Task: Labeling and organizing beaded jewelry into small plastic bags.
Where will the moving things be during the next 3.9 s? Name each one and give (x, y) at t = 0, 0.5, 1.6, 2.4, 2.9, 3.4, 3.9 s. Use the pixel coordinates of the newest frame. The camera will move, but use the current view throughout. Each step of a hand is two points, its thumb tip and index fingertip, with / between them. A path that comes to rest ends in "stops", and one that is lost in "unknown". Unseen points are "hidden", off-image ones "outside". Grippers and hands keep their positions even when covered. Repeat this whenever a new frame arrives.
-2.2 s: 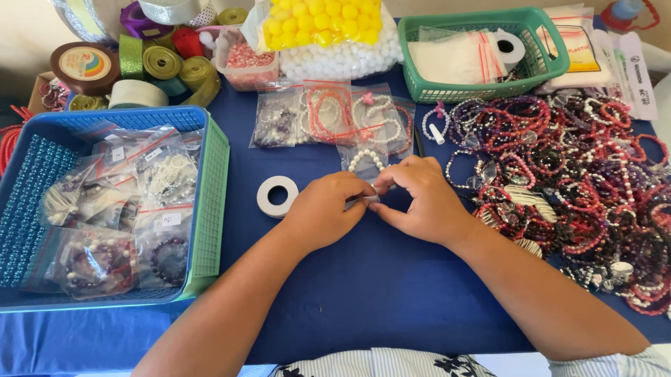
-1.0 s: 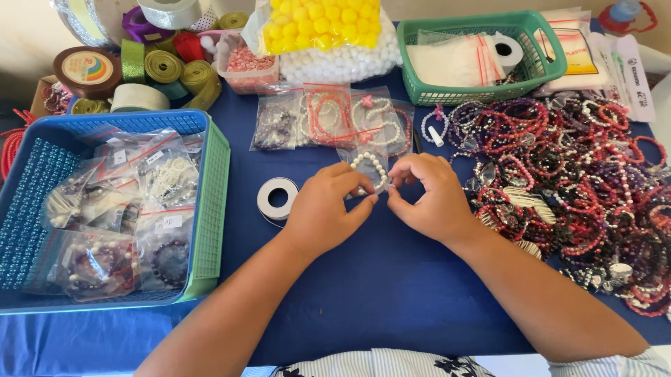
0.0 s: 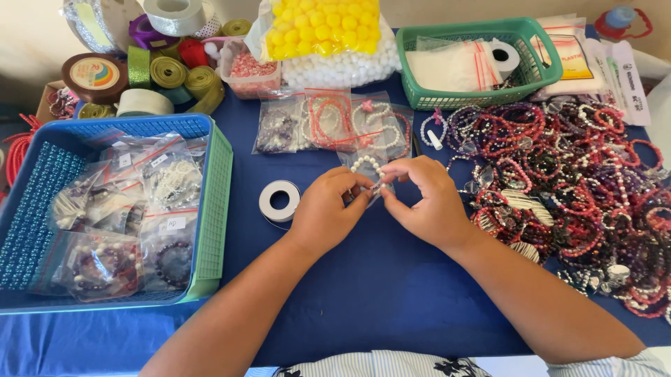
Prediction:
small white handwritten label: (379, 187) (379, 171) (375, 147) hidden hidden (373, 145) (375, 141)
left hand: (369, 194)/(370, 188) (355, 178)/(354, 155) (360, 139)/(359, 131) (370, 149)/(364, 126) (365, 146)/(361, 124) (367, 154)/(360, 127) (366, 162)/(362, 141)
right hand: (384, 191)/(385, 168) (386, 174)/(390, 147) (383, 145)/(387, 115) (377, 148)/(391, 113) (380, 145)/(395, 106) (382, 143)/(391, 112) (383, 144)/(392, 112)

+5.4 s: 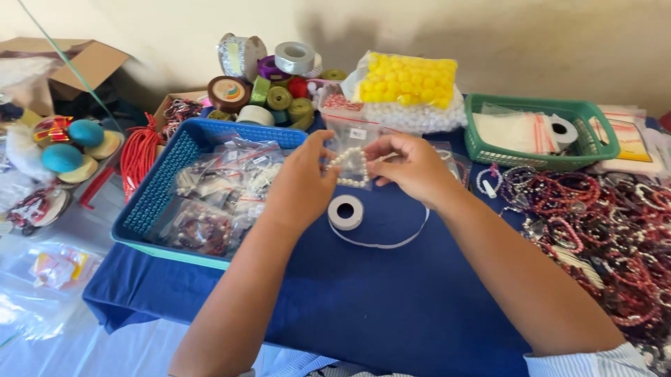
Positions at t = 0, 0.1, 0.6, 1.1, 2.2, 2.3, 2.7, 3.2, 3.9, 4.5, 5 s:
bag with white pearl bracelet: (350, 155) (328, 151) (243, 170) (258, 168) stops
black pen with white end: (489, 227) (489, 227) (489, 227) (489, 227) (489, 227) (489, 227) (472, 208) (456, 191) (467, 223) (478, 208) (489, 207)
small white handwritten label: (358, 134) (332, 130) (240, 156) hidden hidden hidden hidden hidden hidden hidden hidden
left hand: (338, 168)/(329, 134) (313, 166)/(304, 131) (217, 165)/(197, 147) (246, 160)/(235, 145) (418, 237)/(415, 215) (414, 234)/(410, 221) (412, 220)/(409, 220) (409, 214)/(408, 217) (410, 217)/(414, 209) (414, 223)/(418, 220) (415, 222)/(417, 222)
right hand: (371, 165)/(367, 154) (346, 161)/(342, 149) (267, 158)/(264, 142) (294, 157)/(290, 148) (457, 204)/(455, 197) (473, 193)/(466, 187) (476, 202)/(464, 198) (467, 200)/(463, 186) (439, 219)/(447, 216) (455, 194)/(453, 191) (483, 196)/(462, 192)

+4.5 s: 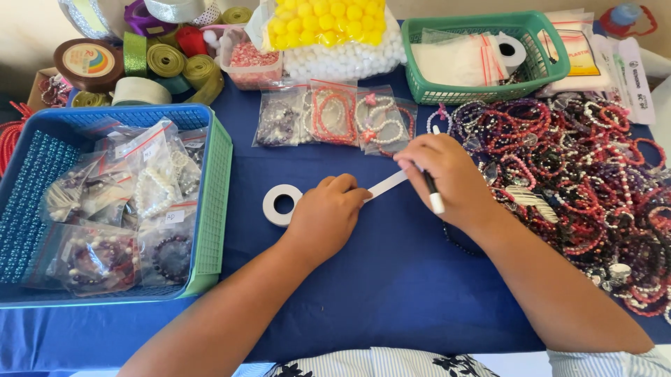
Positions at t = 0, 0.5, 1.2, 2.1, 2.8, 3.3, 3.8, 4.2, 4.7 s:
black pen with white end: (429, 184) (443, 172) (421, 169) (418, 170) (424, 167) (434, 131) (440, 151) stops
left hand: (362, 203)/(367, 199) (363, 203)/(365, 201) (363, 203)/(368, 198) (363, 203)/(368, 198) (363, 204)/(369, 197) (364, 205)/(366, 188) (372, 212)/(362, 199) (370, 199)/(366, 197) (366, 188)/(365, 182)
right hand: (403, 164)/(400, 160) (436, 156)/(413, 154) (374, 168)/(394, 182) (377, 167)/(394, 181) (381, 162)/(398, 179) (399, 150)/(418, 150) (425, 162)/(434, 134) (409, 161)/(413, 143) (380, 193)/(376, 166)

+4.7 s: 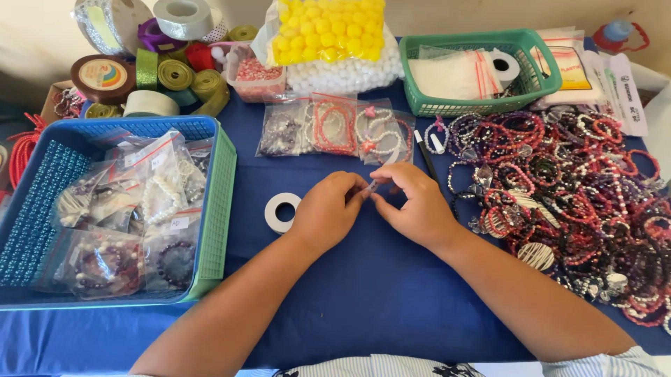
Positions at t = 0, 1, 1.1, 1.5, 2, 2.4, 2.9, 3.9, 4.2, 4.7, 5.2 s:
roll of white label tape: (284, 213) (285, 212) (285, 212) (285, 212) (284, 213) (283, 217) (273, 241) (290, 216) stops
bag with red bead bracelet: (333, 126) (333, 126) (333, 126) (333, 126) (333, 126) (333, 126) (333, 126) (353, 132) (352, 131) (373, 147) (377, 195)
small white handwritten label: (369, 190) (371, 189) (371, 189) hidden hidden hidden (374, 167) hidden hidden (386, 120) (390, 171)
left hand: (364, 194)/(364, 187) (360, 194)/(369, 186) (360, 193)/(370, 185) (361, 194)/(370, 180) (376, 192)/(376, 183) (370, 184)/(367, 180) (369, 182)/(366, 158) (346, 125)/(331, 102) (348, 112)/(342, 97) (360, 131)/(366, 110) (368, 187)/(364, 153)
right hand: (377, 199)/(374, 173) (376, 194)/(376, 169) (378, 193)/(378, 168) (384, 187)/(386, 166) (380, 189)/(383, 170) (379, 194)/(381, 169) (384, 168)/(391, 143) (364, 103)/(372, 90) (367, 100)/(375, 87) (401, 117)/(407, 99) (404, 165)/(406, 148)

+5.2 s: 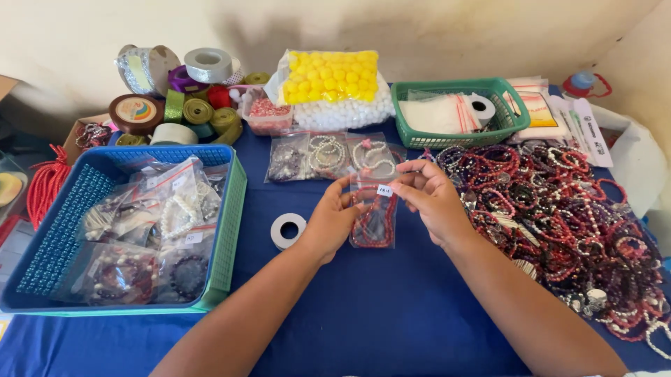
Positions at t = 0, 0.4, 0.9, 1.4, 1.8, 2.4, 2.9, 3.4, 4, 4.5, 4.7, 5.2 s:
bag with red bead bracelet: (373, 214) (375, 220) (373, 219) (374, 220) (374, 220) (376, 218) (377, 219) (377, 218) (378, 218) (381, 216) (380, 213) (372, 196)
small white handwritten label: (385, 191) (378, 201) (371, 204) (370, 206) (371, 206) (371, 207) (372, 208) (373, 208) (373, 209) (378, 205) (376, 201) (367, 177)
right hand: (397, 185)/(398, 171) (390, 198)/(392, 178) (383, 202)/(388, 180) (378, 204)/(382, 178) (384, 203)/(380, 180) (378, 206)/(398, 167) (379, 208)/(398, 165) (380, 210)/(400, 166) (380, 208)/(401, 167) (386, 204)/(406, 164) (389, 200)/(402, 167) (391, 191)/(399, 184)

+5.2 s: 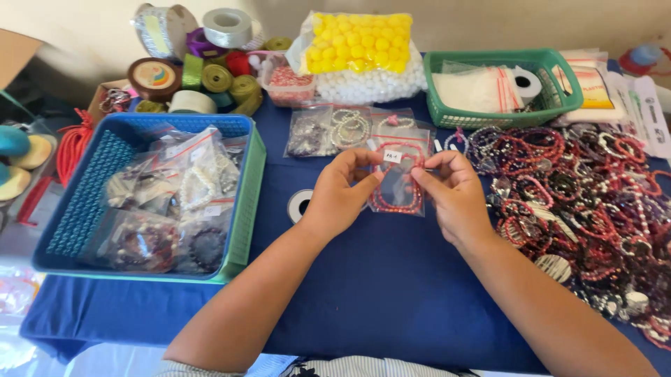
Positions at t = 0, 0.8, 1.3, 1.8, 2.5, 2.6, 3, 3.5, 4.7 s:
bag with red bead bracelet: (398, 176) (208, 154) (193, 166) stops
black pen with white end: (438, 147) (438, 147) (438, 147) (441, 152) (443, 158) (443, 156) (468, 145) (420, 199) (443, 185)
small white handwritten label: (392, 156) (204, 134) (191, 145) (179, 157) stops
left hand: (382, 176)/(380, 160) (177, 167)/(172, 141) (197, 168)/(188, 147) (374, 199)/(372, 177) (369, 198)/(366, 199) (372, 196)/(371, 198) (374, 195)/(377, 194) (379, 202)/(385, 200) (387, 211)/(387, 211)
right hand: (420, 171)/(428, 164) (228, 150)/(219, 131) (256, 154)/(256, 144) (403, 169)/(401, 163) (444, 179)/(460, 182) (447, 176)/(459, 181) (465, 151)/(464, 153) (401, 205)/(403, 199) (414, 196)/(413, 195)

